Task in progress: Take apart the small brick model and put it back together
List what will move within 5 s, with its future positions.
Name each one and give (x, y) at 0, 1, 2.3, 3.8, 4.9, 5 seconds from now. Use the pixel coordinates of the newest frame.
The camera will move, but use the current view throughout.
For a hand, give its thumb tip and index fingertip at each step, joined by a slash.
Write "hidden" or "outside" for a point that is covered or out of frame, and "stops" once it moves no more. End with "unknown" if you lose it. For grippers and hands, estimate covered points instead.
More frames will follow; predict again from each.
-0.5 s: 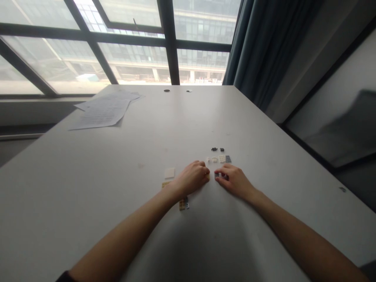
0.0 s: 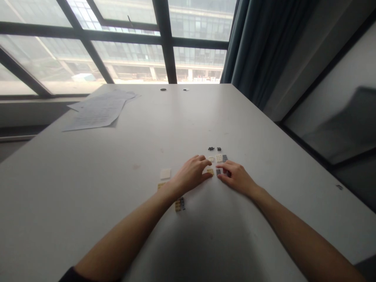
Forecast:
tan and gray brick group: (180, 204) (184, 205) (231, 169) (229, 172) stops
large tan plate group: (162, 186) (162, 186) (165, 192) hidden (213, 188) (213, 188)
left hand: (210, 172)/(211, 167) (163, 209)/(168, 203) (165, 199)/(172, 193) (165, 179)/(166, 171) (197, 165)/(197, 160) (198, 165)/(198, 160)
right hand: (220, 174)/(216, 168) (185, 212)/(181, 200) (230, 173)/(228, 166) (170, 178)/(171, 171) (202, 164)/(202, 161) (202, 163)/(202, 160)

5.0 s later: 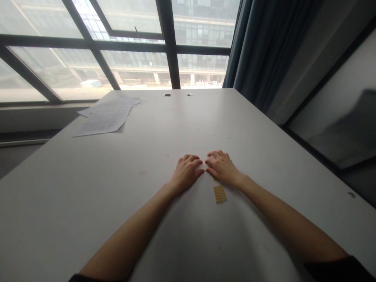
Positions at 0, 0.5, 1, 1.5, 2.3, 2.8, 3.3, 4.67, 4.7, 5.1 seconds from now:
large tan plate group: (219, 193) (219, 193) (219, 193) (219, 193) (219, 193) (219, 179) (194, 197) hidden hidden hidden
pile of mixed toy bricks: hidden (219, 174) (219, 174) (219, 174) (219, 174) (220, 173) (177, 186) (123, 189) (123, 189) (124, 186)
left hand: (203, 170)/(203, 165) (178, 172)/(178, 162) (70, 230)/(55, 179) outside/(166, 215) (185, 198)/(185, 181) (212, 195)/(208, 161) (179, 211)/(168, 172) (129, 201)/(119, 179) (129, 201)/(119, 178) (127, 186)/(125, 172)
right hand: (207, 168)/(207, 165) (224, 163)/(221, 156) (255, 199)/(237, 160) outside/(189, 223) (214, 209)/(221, 175) (208, 167)/(209, 151) (160, 196)/(159, 166) (114, 187)/(121, 164) (116, 190)/(123, 164) (120, 215)/(132, 174)

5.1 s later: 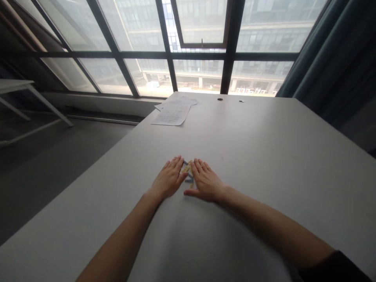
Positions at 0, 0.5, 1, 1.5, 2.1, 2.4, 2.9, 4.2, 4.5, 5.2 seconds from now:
pile of mixed toy bricks: (187, 172) (179, 167) (188, 165) (186, 162) (191, 160) (192, 160) (192, 158) (193, 163) stops
left hand: (186, 173)/(184, 160) (172, 157)/(175, 153) (190, 173)/(187, 156) (191, 175)/(195, 163) (195, 167)/(196, 158) (196, 168)/(199, 160) (197, 158)/(194, 150) (177, 152)/(175, 147) (167, 151)/(161, 137) (232, 254)/(240, 204)
right hand: (183, 196)/(191, 164) (177, 182)/(181, 152) (185, 173)/(187, 154) (210, 186)/(207, 170) (255, 244)/(245, 223) (257, 246)/(248, 226) (257, 244)/(247, 226) (266, 235)/(256, 219) (329, 195)/(298, 180) (278, 266)/(260, 209)

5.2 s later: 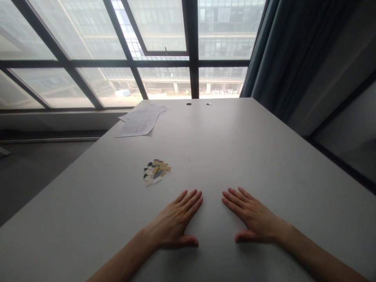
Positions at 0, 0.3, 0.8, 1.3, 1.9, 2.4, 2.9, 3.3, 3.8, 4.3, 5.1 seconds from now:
pile of mixed toy bricks: (156, 172) (156, 172) (156, 172) (159, 168) (208, 170) (201, 171) (203, 167) (204, 168) (197, 169) (197, 166) (203, 163)
right hand: (237, 244)/(222, 200) (236, 244)/(222, 200) (234, 225)/(233, 225) (229, 226)/(225, 222) (216, 206)/(215, 181) (201, 182)/(202, 164) (206, 176)/(206, 162) (208, 173)/(204, 164) (208, 172)/(203, 164) (201, 166)/(196, 160) (214, 176)/(211, 167)

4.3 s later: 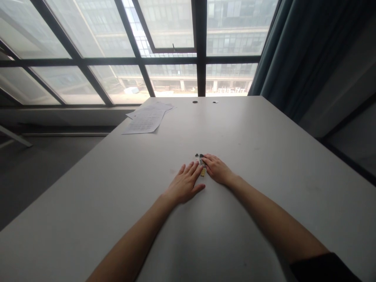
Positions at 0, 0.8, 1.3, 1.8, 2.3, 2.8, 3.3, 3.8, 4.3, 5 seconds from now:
wide tan studded plate: hidden hidden (216, 167) (214, 170) (211, 180) (207, 185) (204, 186) (208, 183) (206, 185) (204, 185)
left hand: (204, 185)/(203, 166) (204, 165)/(201, 150) (199, 160)/(199, 153) (188, 169)/(190, 165) (202, 189)/(202, 186) (206, 191)/(206, 191) (198, 186)/(201, 185) (203, 188)/(203, 184) (208, 194)/(203, 183) (209, 194)/(202, 177)
right hand: (206, 166)/(201, 159) (219, 177)/(216, 167) (220, 175)/(216, 172) (217, 174)/(215, 169) (210, 188)/(215, 174) (206, 195)/(209, 179) (212, 195)/(207, 197) (214, 181)/(218, 177) (210, 185)/(208, 177) (211, 187)/(204, 176)

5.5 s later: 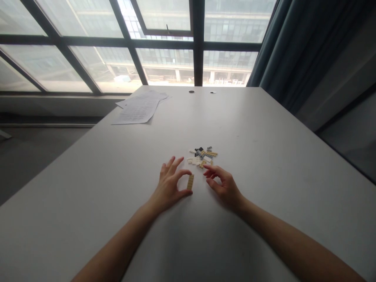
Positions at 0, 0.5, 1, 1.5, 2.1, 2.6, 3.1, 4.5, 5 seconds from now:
wide tan studded plate: (190, 183) (187, 186) (184, 188) stops
thin tan brick strip: (212, 154) (212, 154) (212, 154) (212, 154) (211, 153) (211, 153) (212, 154) (195, 183) (196, 183)
left hand: (191, 189)/(190, 175) (186, 196)/(186, 179) (186, 190)/(184, 170) (183, 180)/(185, 178) (190, 189)/(192, 169) (191, 189)/(192, 171) (191, 186)/(193, 171) (196, 190)/(196, 174) (196, 191)/(198, 176)
right hand: (209, 180)/(203, 167) (210, 179)/(204, 169) (210, 178)/(205, 168) (222, 161)/(220, 157) (214, 154)/(213, 154) (217, 155)/(216, 157) (218, 154)/(215, 155) (201, 187)/(198, 190) (200, 188)/(201, 182)

